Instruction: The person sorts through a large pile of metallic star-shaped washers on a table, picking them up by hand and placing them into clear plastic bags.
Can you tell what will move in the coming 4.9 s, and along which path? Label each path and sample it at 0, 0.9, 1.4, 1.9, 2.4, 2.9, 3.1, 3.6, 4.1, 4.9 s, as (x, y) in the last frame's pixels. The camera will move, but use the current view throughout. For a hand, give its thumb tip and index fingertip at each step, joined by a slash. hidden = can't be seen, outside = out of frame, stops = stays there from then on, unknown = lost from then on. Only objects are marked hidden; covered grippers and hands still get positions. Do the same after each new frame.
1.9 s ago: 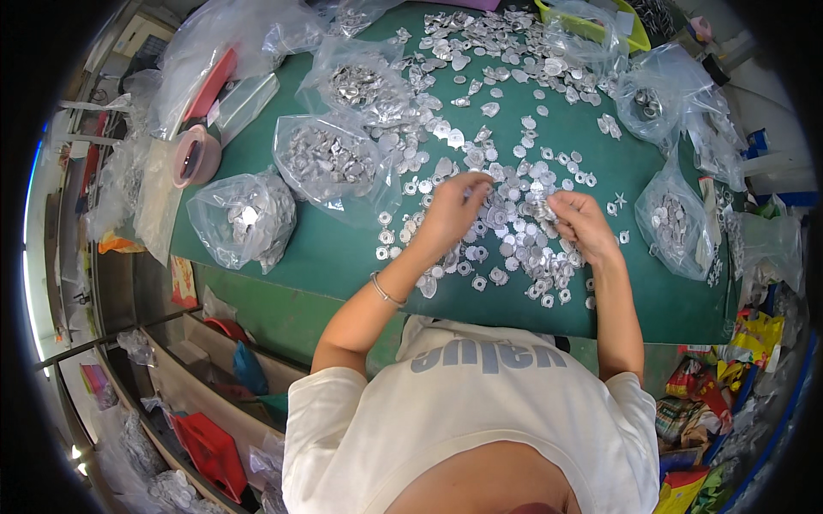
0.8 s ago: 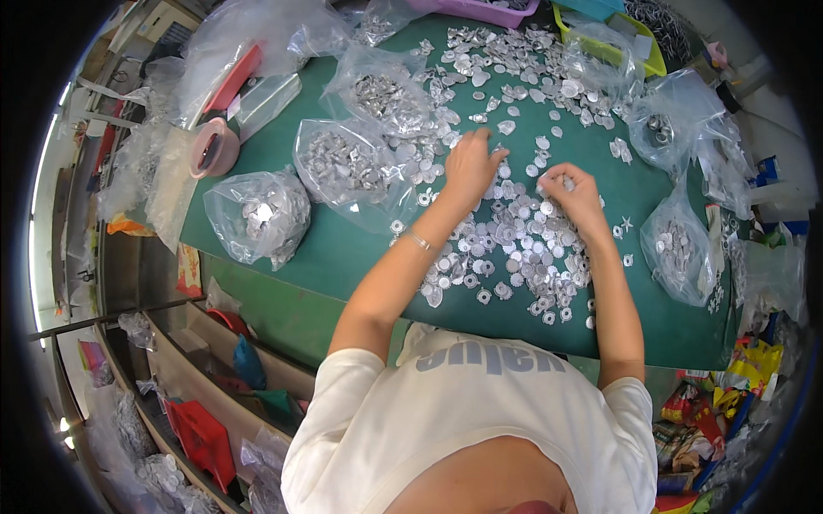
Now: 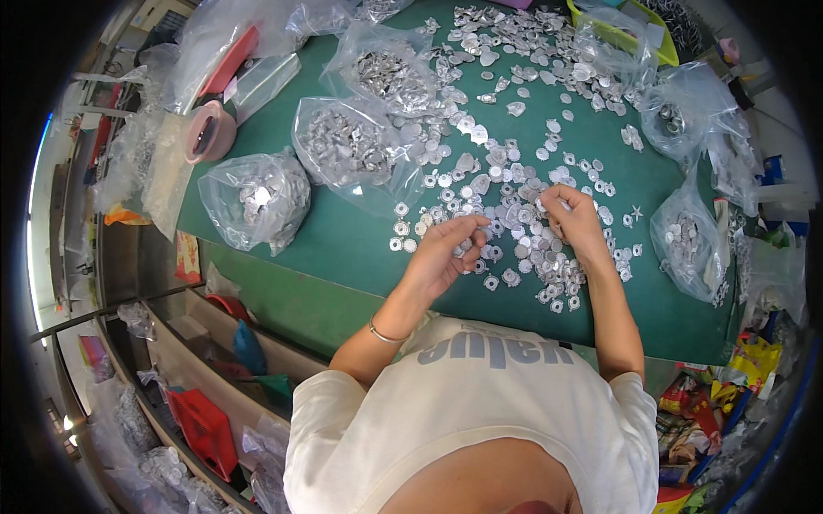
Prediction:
handful of small silver metal pieces: (462, 247) (462, 287) (449, 261) (469, 248) (470, 245) (449, 271) (453, 276) (441, 284) (387, 268) (396, 267)
few flat silver metal blanks: hidden hidden hidden hidden (503, 226) (483, 213) (420, 243) (364, 230) (257, 181) hidden
left hand: (472, 223)/(487, 224) (460, 256)/(480, 272) (457, 262)/(451, 256) (479, 237)/(479, 231) (486, 243)/(486, 229) (437, 239)/(465, 242) (448, 246)/(468, 248) (435, 251)/(454, 254) (389, 245)/(402, 241) (400, 247)/(412, 245)
right hand: (539, 202)/(538, 202) (514, 238)/(511, 217) (539, 228)/(545, 212) (531, 225)/(539, 216) (513, 231)/(502, 217) (492, 225)/(484, 207) (434, 241)/(418, 227) (352, 235)/(339, 231) (270, 202)/(258, 190) (408, 88)/(401, 76)

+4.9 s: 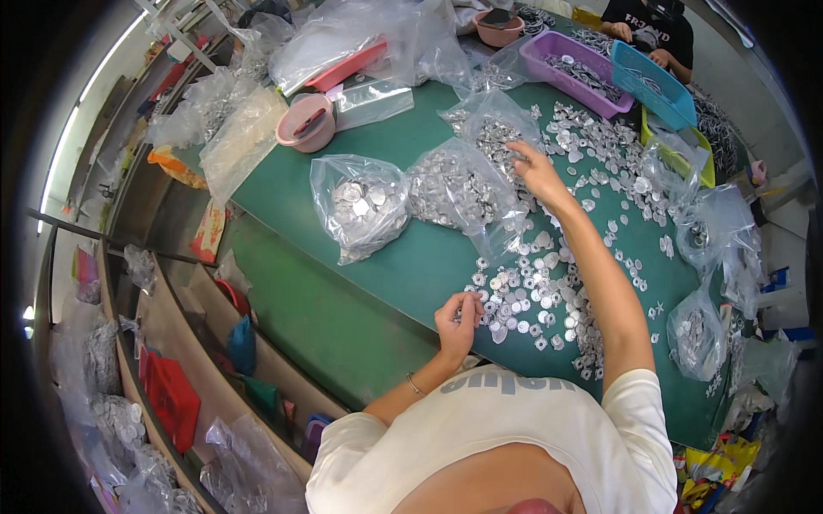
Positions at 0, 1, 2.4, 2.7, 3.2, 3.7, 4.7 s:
left hand: (468, 297)/(477, 298) (462, 219)/(455, 193) (543, 267)/(548, 248) (538, 245)/(536, 234) (560, 263)/(550, 251) (560, 257)/(562, 259) (549, 228)/(542, 213)
right hand: (510, 164)/(504, 151) (538, 251)/(533, 234) (621, 294)/(623, 293) (626, 307)/(632, 304) (619, 304)/(630, 297) (639, 276)/(630, 273) (565, 250)/(571, 233)

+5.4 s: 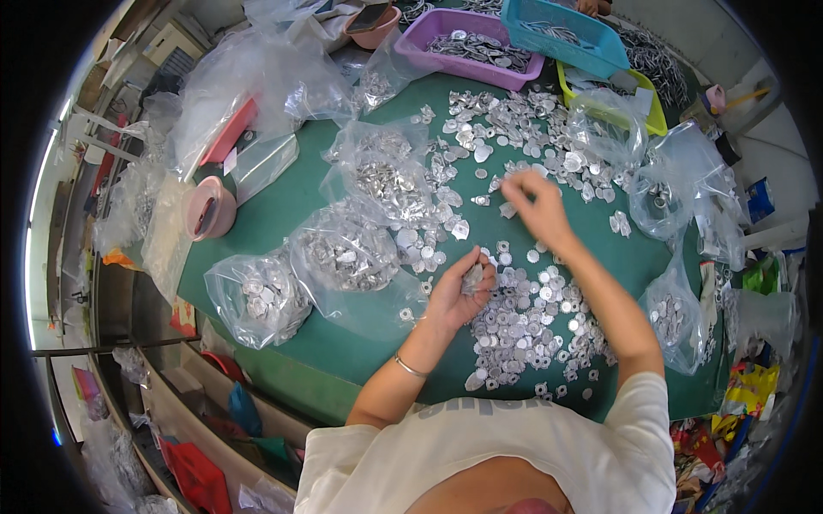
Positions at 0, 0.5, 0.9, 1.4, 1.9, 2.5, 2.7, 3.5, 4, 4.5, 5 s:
shiny metal ring pieces: hidden hidden hidden hidden hidden hidden (508, 136) (511, 161) (538, 187) hidden hidden
empty clear plastic bag: (606, 126) (606, 126) (606, 126) (606, 126) (606, 126) (606, 126) (606, 126) (606, 126) (606, 126) (640, 120) (639, 119)
left hand: (473, 249)/(485, 256) (466, 254)/(486, 257) (462, 250)/(470, 257) (459, 251)/(467, 258) (468, 253)/(478, 262) (471, 256)/(484, 264) stops
right hand: (504, 196)/(502, 185) (500, 130)/(508, 113) (510, 255)/(512, 235) (479, 111)/(484, 103) (507, 130)/(503, 126) (475, 110)/(489, 111) (498, 125)/(506, 141) (516, 149)/(498, 146) (533, 168)/(527, 173) (604, 136)/(597, 130) (589, 160)/(582, 153)

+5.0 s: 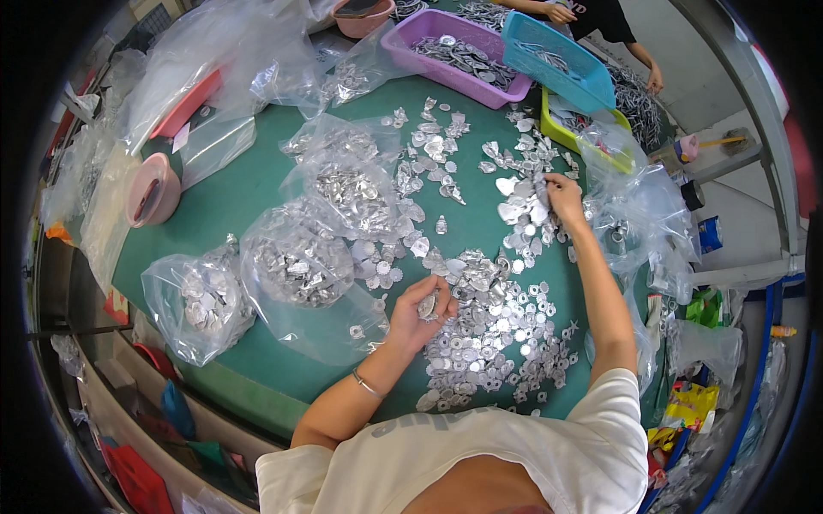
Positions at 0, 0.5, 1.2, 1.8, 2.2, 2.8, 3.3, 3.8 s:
handful of silver leaf-shaped pieces: (427, 306) (425, 302) (422, 300) (424, 297) (433, 298) (425, 298) (425, 299) (447, 341)
shiny metal ring pieces: hidden hidden hidden hidden (549, 323) (554, 369) (621, 242) hidden
left hand: (430, 274)/(443, 284) (428, 273)/(437, 282) (424, 270)/(434, 279) (427, 268)/(436, 275) (437, 274)/(449, 262) (425, 263)/(437, 277) (429, 267)/(436, 284) (468, 317)/(478, 309)
right hand: (550, 185)/(544, 177) (517, 255)/(505, 239) (512, 299)/(498, 273) (537, 283)/(534, 272) (544, 301)/(534, 292) (565, 362)/(552, 352) (626, 252)/(616, 235) (514, 347)/(524, 330)

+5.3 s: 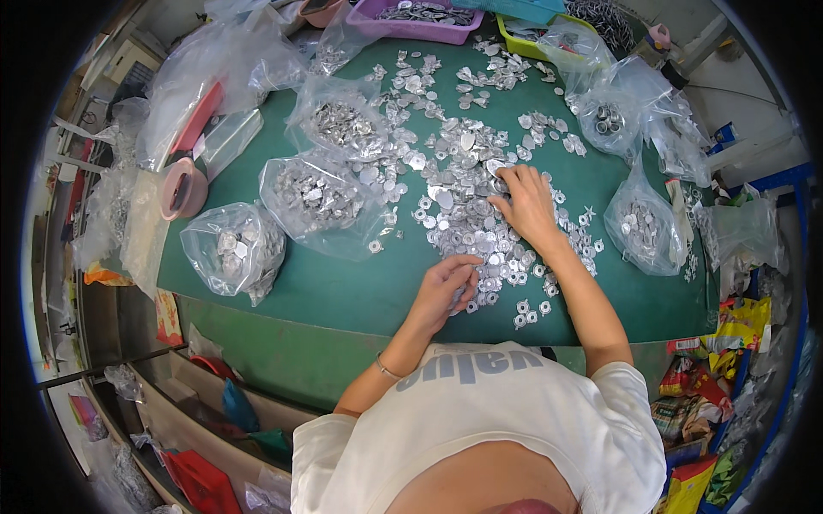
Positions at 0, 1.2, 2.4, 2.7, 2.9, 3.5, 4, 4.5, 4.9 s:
handful of silver leaf-shaped pieces: (457, 294) (460, 291) hidden hidden hidden hidden hidden hidden (444, 195)
handful of flat silver oval blanks: hidden hidden hidden (553, 210) (546, 202) (529, 173) (523, 174) (518, 176) hidden
left hand: (470, 268)/(481, 262) (471, 268)/(482, 262) (473, 221)/(469, 202) (485, 218)/(483, 199) (461, 194)/(463, 200) (465, 188)/(469, 170) (438, 192)/(435, 182) (442, 168)/(447, 168) (436, 160)/(460, 169)
right hand: (494, 197)/(501, 174) (560, 194)/(560, 196) (513, 226)/(521, 211) (547, 208)/(543, 202) (531, 200)/(528, 195) (529, 160)/(528, 159) (494, 184)/(497, 174) (498, 171)/(495, 170) (501, 163)/(494, 151)

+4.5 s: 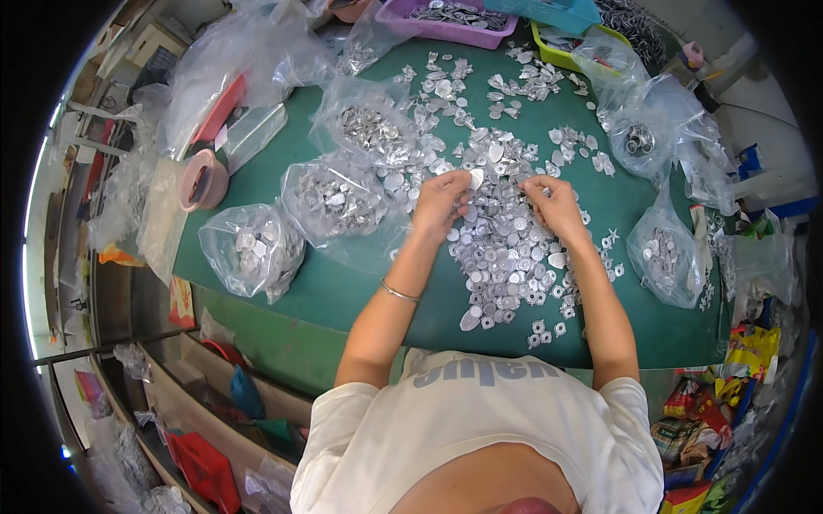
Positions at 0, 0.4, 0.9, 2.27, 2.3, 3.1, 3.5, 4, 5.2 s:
handful of flat silver oval blanks: (544, 193) hidden hidden (575, 183) (573, 187) (557, 194) (569, 204) (568, 204) hidden
left hand: (468, 179)/(473, 179) (463, 172)/(486, 183) (473, 189)/(479, 179) (481, 184)/(491, 185) (482, 187)/(492, 185) (482, 195)/(480, 180) (482, 197)/(480, 183) (473, 220)/(473, 204) (459, 186)/(472, 181)
right hand: (525, 186)/(521, 184) (528, 179)/(522, 165) (508, 176)/(520, 163) (572, 161)/(561, 157) (568, 162)/(557, 160) (544, 199)/(554, 197) (569, 178)/(565, 182) (565, 179)/(560, 186) (496, 153)/(509, 141)

